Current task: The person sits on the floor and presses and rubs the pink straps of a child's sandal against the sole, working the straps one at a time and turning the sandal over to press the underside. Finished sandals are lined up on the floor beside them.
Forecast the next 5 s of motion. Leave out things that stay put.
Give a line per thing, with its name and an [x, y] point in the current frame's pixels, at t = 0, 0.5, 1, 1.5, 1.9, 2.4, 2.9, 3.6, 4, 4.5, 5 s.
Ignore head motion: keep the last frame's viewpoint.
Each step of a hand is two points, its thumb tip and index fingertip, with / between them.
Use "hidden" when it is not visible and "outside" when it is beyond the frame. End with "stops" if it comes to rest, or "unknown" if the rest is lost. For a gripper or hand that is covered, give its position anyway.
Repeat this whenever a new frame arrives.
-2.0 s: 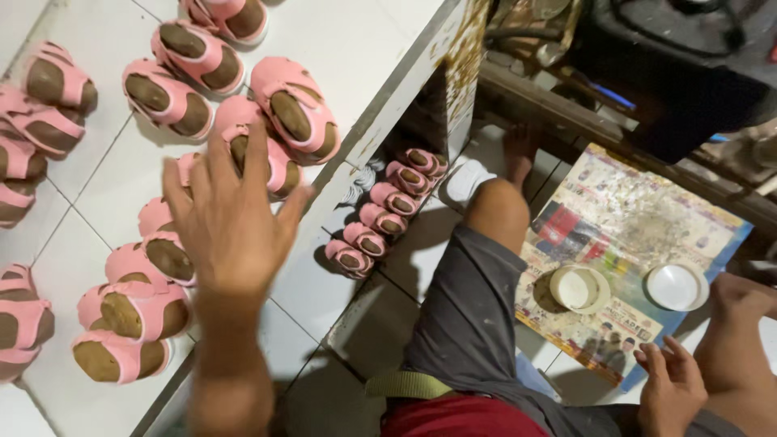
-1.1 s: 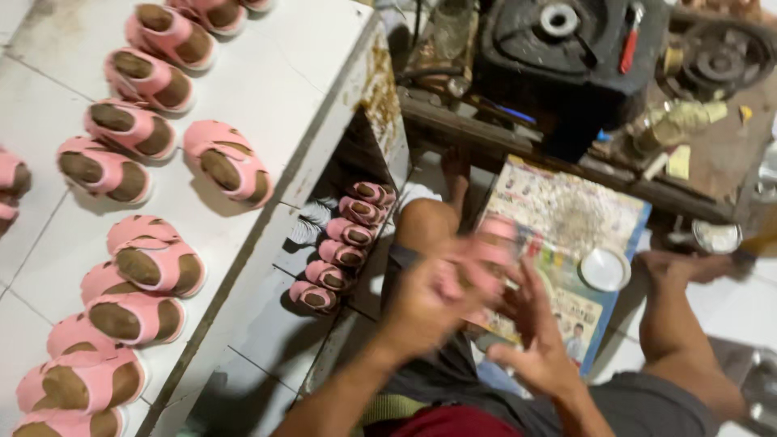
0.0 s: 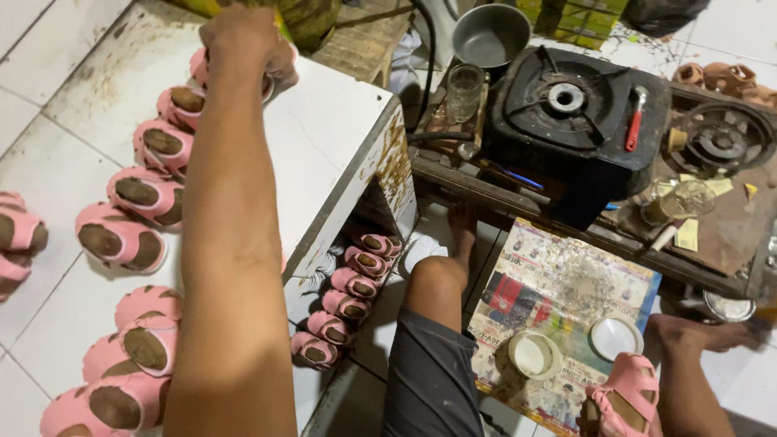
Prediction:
pink child's sandal on a wooden last: [625, 398] [596, 370] [473, 389] [460, 401] [504, 413] outside outside outside outside outside outside
left hand: [302, 85]/[273, 37] [566, 263]/[552, 188] [459, 376]/[484, 349] [436, 370]/[477, 368] [502, 414]/[512, 376] outside outside outside outside outside outside
right hand: [666, 370]/[672, 328] [574, 398]/[597, 353] [534, 397]/[554, 360] [529, 396]/[548, 367] [533, 391]/[550, 383] outside outside outside outside outside outside

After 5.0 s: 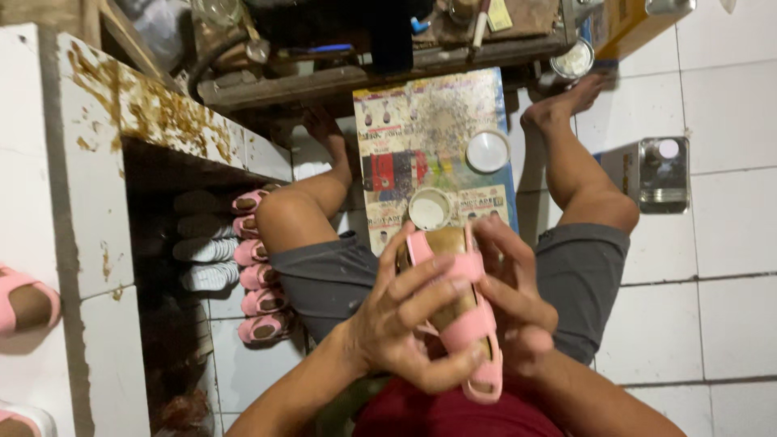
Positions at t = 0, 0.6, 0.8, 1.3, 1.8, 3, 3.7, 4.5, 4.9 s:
pink child's sandal on a wooden last: [456, 310] [451, 303] [454, 307] [453, 303] [388, 317] [447, 293] [470, 304] stops
left hand: [475, 336]/[475, 353] [469, 324]/[465, 333] [466, 322]/[464, 326] [462, 323]/[463, 317] [412, 331]/[378, 318] [451, 307]/[458, 292] [472, 321]/[466, 271] [484, 349]/[469, 265] [480, 347]/[467, 267]
right hand: [530, 357]/[481, 294] [519, 338]/[474, 283] [531, 366]/[477, 301] [540, 372]/[475, 319] [430, 243]/[432, 204] [472, 306]/[468, 269] [521, 324]/[475, 279] [521, 355]/[486, 303] [522, 325]/[482, 281]

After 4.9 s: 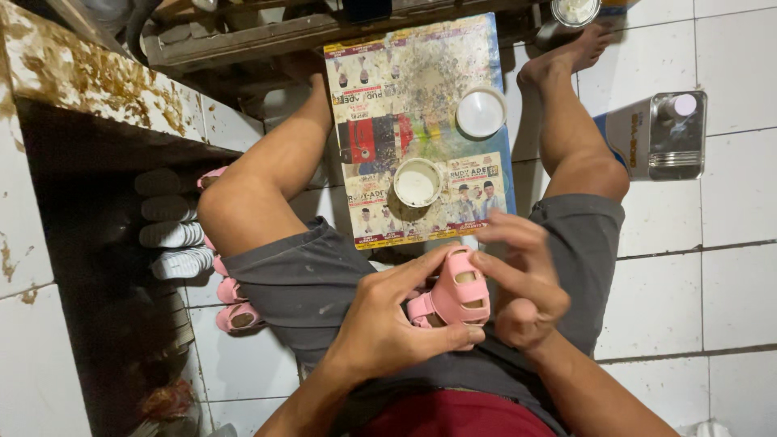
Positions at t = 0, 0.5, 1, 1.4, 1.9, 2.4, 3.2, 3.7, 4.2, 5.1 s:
pink child's sandal on a wooden last: [454, 291] [454, 323] [437, 307] [379, 286] [409, 293] [447, 310] [454, 294] [450, 282] [449, 275] [460, 288]
left hand: [471, 337]/[455, 242] [470, 333]/[471, 282] [447, 313]/[450, 258] [364, 285]/[370, 235] [407, 292]/[416, 226] [458, 302]/[462, 242] [454, 273]/[464, 227] [438, 251]/[456, 224] [439, 241]/[457, 227] [444, 246]/[485, 251]
right hand: [521, 311]/[473, 257] [512, 348]/[478, 275] [510, 309]/[461, 256] [418, 212]/[418, 177] [466, 267]/[432, 233] [512, 295]/[461, 240] [526, 354]/[478, 298] [528, 379]/[479, 311] [523, 374]/[477, 303] [537, 412]/[473, 337]

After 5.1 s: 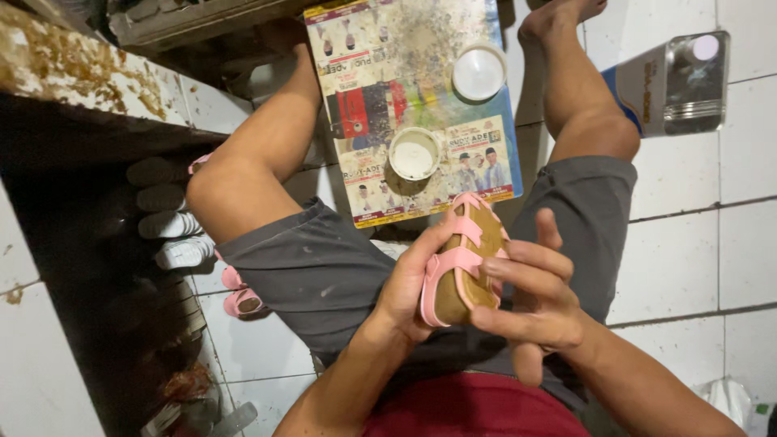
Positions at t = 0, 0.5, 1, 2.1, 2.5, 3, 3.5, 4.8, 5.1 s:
pink child's sandal on a wooden last: [464, 261] [459, 268] [465, 270] [483, 303] [487, 289] [499, 280] [502, 290] [356, 256] [371, 245]
left hand: [445, 218]/[489, 221] [458, 257]/[457, 195] [462, 261]/[463, 201] [507, 335]/[485, 226] [511, 338]/[487, 218] [507, 332]/[501, 232] [469, 317]/[516, 265] [284, 232]/[347, 194] [306, 214]/[372, 188]
right hand: [549, 385]/[479, 312] [533, 362]/[484, 289] [543, 347]/[491, 282] [574, 341]/[518, 271] [587, 342]/[521, 277] [607, 352]/[533, 279] [593, 348]/[532, 279] [412, 185]/[408, 143] [458, 188]/[446, 196]

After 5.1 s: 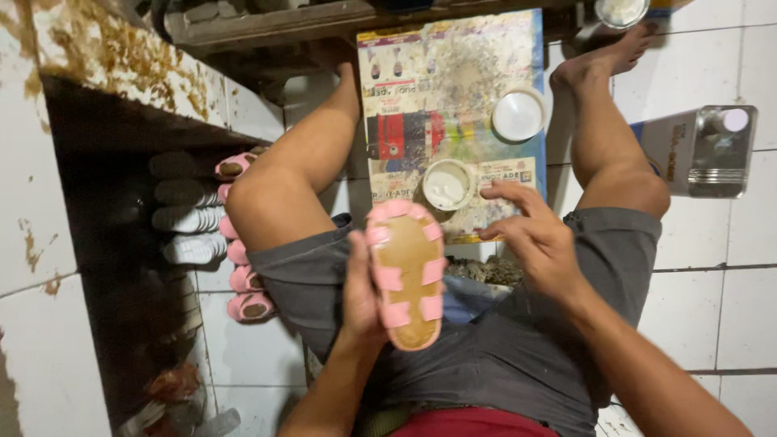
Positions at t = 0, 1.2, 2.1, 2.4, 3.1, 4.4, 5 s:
pink child's sandal on a wooden last: [407, 274] [450, 294] [260, 152] outside outside hidden hidden
pink child's sandal on a wooden last: hidden hidden outside outside outside [339, 233] [452, 323]
left hand: [348, 236]/[414, 218] [406, 243]/[468, 241] [260, 179]/[274, 176] [261, 180]/[271, 208] [247, 180]/[243, 187] [330, 252]/[337, 206] [483, 384]/[493, 388]
right hand: [500, 230]/[483, 234] [484, 364]/[458, 268] [326, 224]/[276, 27] outside outside [442, 213]/[440, 181] [578, 307]/[472, 232]

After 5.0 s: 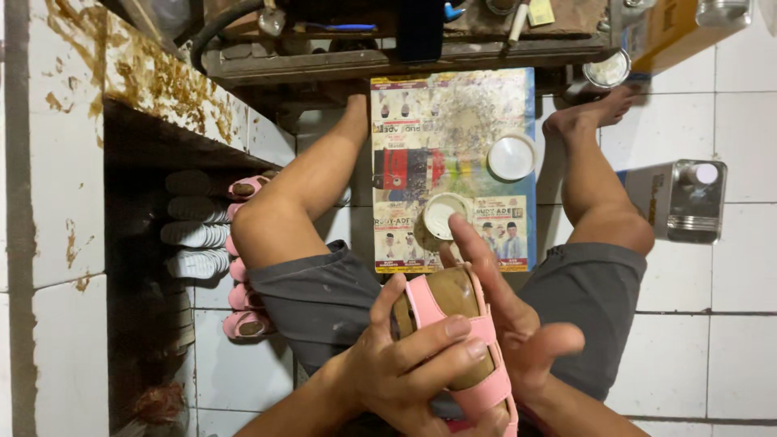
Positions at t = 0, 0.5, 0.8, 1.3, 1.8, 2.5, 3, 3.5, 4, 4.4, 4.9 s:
pink child's sandal on a wooden last: [459, 346] [473, 362] [474, 361] [477, 364] [482, 365] [484, 358] [487, 346] [481, 320] [476, 301] [452, 289] [406, 288]
left hand: [483, 410]/[493, 412] [491, 417]/[508, 432] [498, 408]/[509, 430] [495, 400]/[506, 418] [499, 410]/[506, 421] [489, 384]/[496, 378] [492, 371]/[498, 380] [484, 336]/[490, 329] [478, 319]/[487, 304] [458, 312]/[455, 285] [437, 314]/[391, 275]
right hand: [573, 338]/[480, 264] [506, 364]/[494, 310] [558, 410]/[515, 344] [560, 394]/[500, 313] [547, 392]/[508, 338] [554, 407]/[503, 343] [555, 409]/[506, 339] [577, 427]/[514, 356] [529, 398]/[500, 324] [482, 269]/[480, 245] [463, 252]/[479, 237]

